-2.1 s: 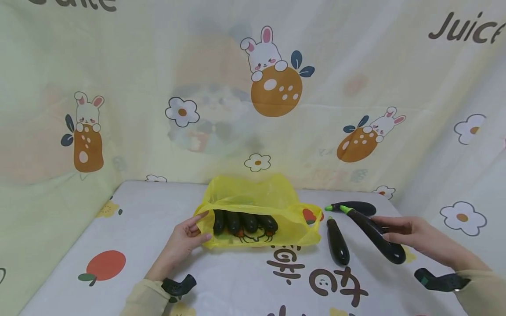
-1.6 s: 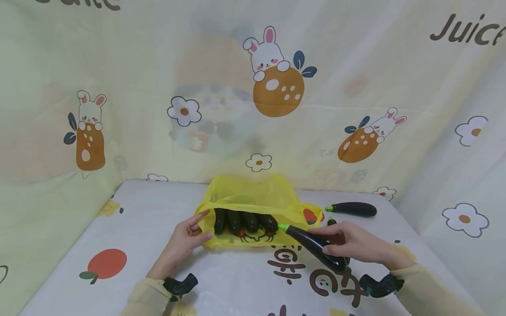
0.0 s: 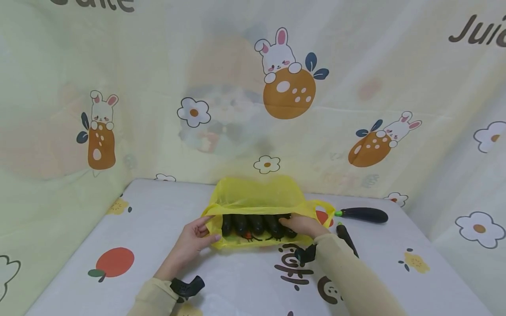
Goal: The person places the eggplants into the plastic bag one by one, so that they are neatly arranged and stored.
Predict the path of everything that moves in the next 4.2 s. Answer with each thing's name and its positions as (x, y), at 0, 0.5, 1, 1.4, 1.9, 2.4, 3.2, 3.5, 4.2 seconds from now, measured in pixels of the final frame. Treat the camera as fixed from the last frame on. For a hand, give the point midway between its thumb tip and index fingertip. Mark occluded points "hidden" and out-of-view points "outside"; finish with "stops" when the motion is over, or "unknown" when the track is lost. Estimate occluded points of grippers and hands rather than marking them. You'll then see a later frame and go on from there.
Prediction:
dark eggplant with green stem: (364, 214) (364, 214) (364, 214) (364, 214) (364, 214) (362, 212) (366, 212) (379, 217) (399, 238)
right hand: (287, 215) (287, 217) (308, 234) (376, 220) (392, 208) (376, 209) (380, 212) (394, 217) (420, 241)

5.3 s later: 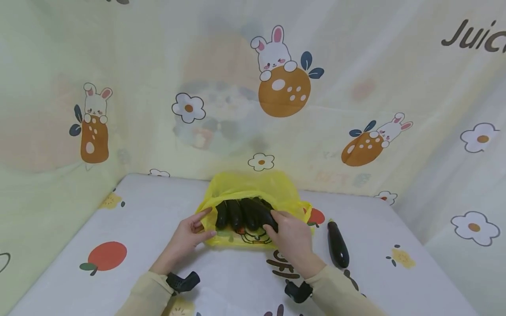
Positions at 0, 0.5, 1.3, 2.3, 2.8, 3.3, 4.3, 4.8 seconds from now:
dark eggplant with green stem: (263, 215) (245, 208) (244, 210) (265, 218) stops
dark eggplant with pale stem: (338, 244) (338, 244) (338, 244) (338, 244) (338, 244) (338, 244) (336, 243) (350, 235)
right hand: (276, 217) (255, 212) (251, 214) (335, 232) (375, 229) (361, 235) (342, 241) (357, 235)

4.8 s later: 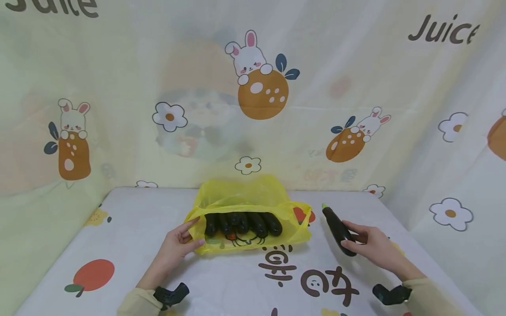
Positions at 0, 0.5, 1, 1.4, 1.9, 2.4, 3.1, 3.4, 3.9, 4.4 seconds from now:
dark eggplant with pale stem: (339, 231) (334, 230) (291, 239) (276, 248) (265, 228) (256, 221) (251, 216) (251, 215) (253, 215) (260, 228)
right hand: (346, 230) (345, 229) (303, 237) (289, 246) (274, 226) (258, 218) (257, 213) (256, 213) (255, 210) (286, 221)

